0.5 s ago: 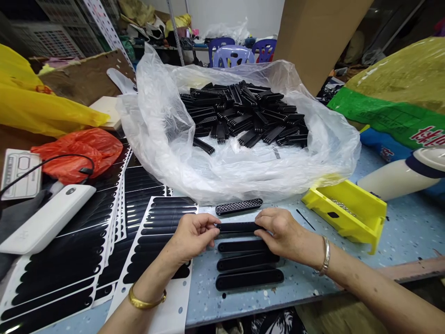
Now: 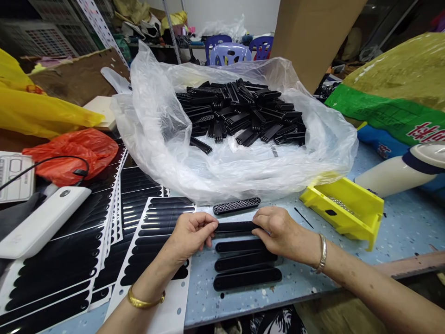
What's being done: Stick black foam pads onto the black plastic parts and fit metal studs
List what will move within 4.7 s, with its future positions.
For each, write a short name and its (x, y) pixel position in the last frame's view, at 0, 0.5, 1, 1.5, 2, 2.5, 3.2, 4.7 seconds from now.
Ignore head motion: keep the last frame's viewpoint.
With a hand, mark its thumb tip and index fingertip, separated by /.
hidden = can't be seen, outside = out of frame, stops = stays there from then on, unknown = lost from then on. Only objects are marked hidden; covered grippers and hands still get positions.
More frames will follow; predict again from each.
right hand: (256, 228)/(259, 235) (256, 229)/(256, 232) (254, 229)/(251, 224) (255, 230)/(251, 221) (256, 230)/(253, 222) (271, 217)/(270, 216) (262, 218)/(262, 229) (263, 219)/(265, 231)

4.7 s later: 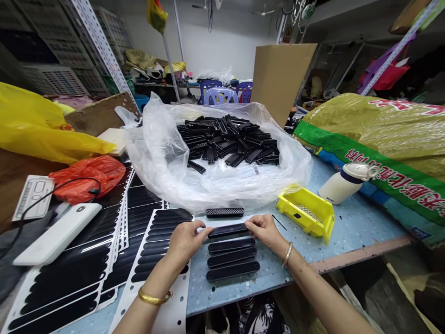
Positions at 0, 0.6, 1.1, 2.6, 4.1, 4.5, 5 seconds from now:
black plastic part with foam pad: (227, 231) (224, 230) (223, 232) (230, 241) stops
white backing sheet of black pads: (157, 266) (157, 266) (157, 266) (166, 277) (156, 289) (155, 289) (159, 287)
black adhesive foam pad: hidden hidden hidden (165, 270) (152, 305) (155, 307) (163, 303)
left hand: (210, 224)/(205, 232) (211, 225)/(211, 236) (210, 227)/(211, 236) (128, 288)/(126, 283) (131, 314)/(132, 318) (139, 313)/(140, 324) (148, 311)/(151, 320)
right hand: (246, 223)/(248, 233) (232, 220)/(234, 225) (229, 223)/(235, 228) outside/(195, 329) outside/(135, 315) (141, 326)/(144, 319) (145, 321)/(152, 319)

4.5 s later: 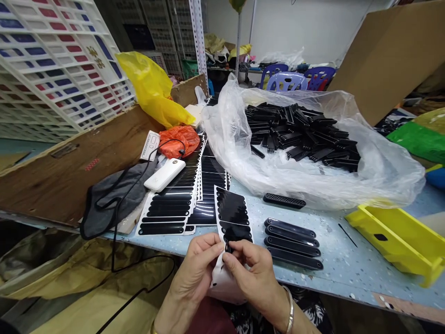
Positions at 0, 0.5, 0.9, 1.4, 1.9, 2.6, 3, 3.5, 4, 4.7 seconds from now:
white backing sheet of black pads: (232, 234) (235, 233) (237, 237) (216, 228) (211, 217) stops
black adhesive foam pad: (234, 246) (240, 246) (249, 243) (301, 220) (297, 234) (307, 237) (300, 219) (299, 220) (310, 217) (288, 207)
black plastic part with lattice ribs: (284, 200) (284, 200) (284, 200) (284, 200) (284, 200) (284, 200) (284, 200) (284, 200) (284, 200) (287, 211)
left hand: (228, 243)/(226, 252) (235, 245)/(234, 253) (226, 236)/(222, 243) (193, 218)/(194, 223) (261, 218)/(256, 236) (282, 216)/(275, 225) (283, 202)/(278, 210) (283, 202)/(278, 209) (268, 195)/(264, 199) (267, 206)/(269, 203)
right hand: (226, 253)/(225, 250) (230, 251)/(230, 253) (244, 242)/(238, 245) (339, 235)/(333, 228) (340, 257)/(330, 251) (351, 266)/(336, 252) (332, 232)/(328, 222) (307, 230)/(303, 230) (326, 223)/(322, 222) (305, 214)/(301, 210)

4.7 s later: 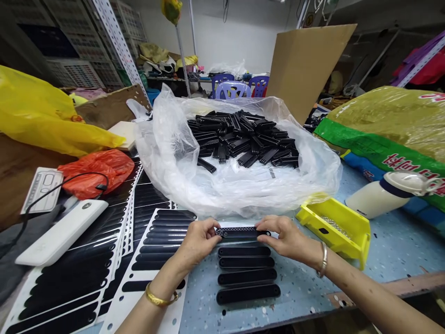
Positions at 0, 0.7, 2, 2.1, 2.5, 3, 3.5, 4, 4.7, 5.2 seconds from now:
left hand: (219, 237)/(222, 231) (219, 238)/(220, 231) (223, 228)/(220, 230) (223, 228)/(220, 230) (223, 228)/(220, 229) (224, 223)/(221, 231) (224, 227)/(222, 229) (225, 223)/(224, 230) (224, 221)/(223, 226) (227, 226)/(226, 227)

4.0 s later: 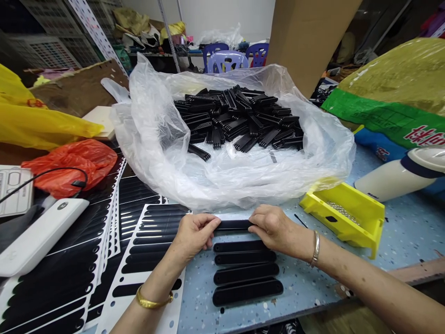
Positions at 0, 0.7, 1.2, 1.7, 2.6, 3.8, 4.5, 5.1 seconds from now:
right hand: (250, 227)/(254, 231) (250, 226)/(255, 232) (250, 228)/(248, 225) (251, 229)/(246, 221) (255, 231)/(260, 218) (253, 228)/(255, 216) (252, 213)/(265, 222) (238, 226)/(250, 222)

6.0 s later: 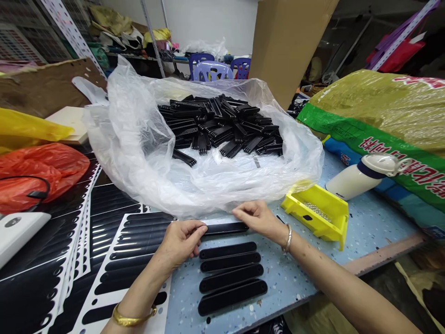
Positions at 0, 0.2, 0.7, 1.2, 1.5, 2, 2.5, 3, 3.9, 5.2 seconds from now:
black adhesive foam pad: (224, 228) (221, 229) (224, 227) (224, 227) (224, 227) (224, 227) (227, 229) (238, 243) (226, 239) (229, 244)
black plastic part with lattice ribs: (224, 232) (221, 233) (224, 231) (224, 231) (224, 231) (224, 231) (227, 232) (238, 246) (226, 241) (229, 246)
left hand: (208, 228)/(210, 230) (208, 228)/(210, 231) (208, 228)/(209, 230) (208, 229)/(210, 231) (208, 229)/(209, 230) (209, 229)/(209, 233) (206, 222)/(207, 225) (224, 240)/(222, 234) (206, 244)/(210, 234) unknown
right hand: (230, 213)/(234, 223) (221, 227)/(230, 229) (248, 207)/(250, 217) (242, 224)/(246, 227) (244, 221)/(247, 228) (251, 216)/(249, 223) (245, 230)/(240, 224) (255, 247)/(248, 245) (250, 241)/(244, 233) (277, 246)/(267, 241)

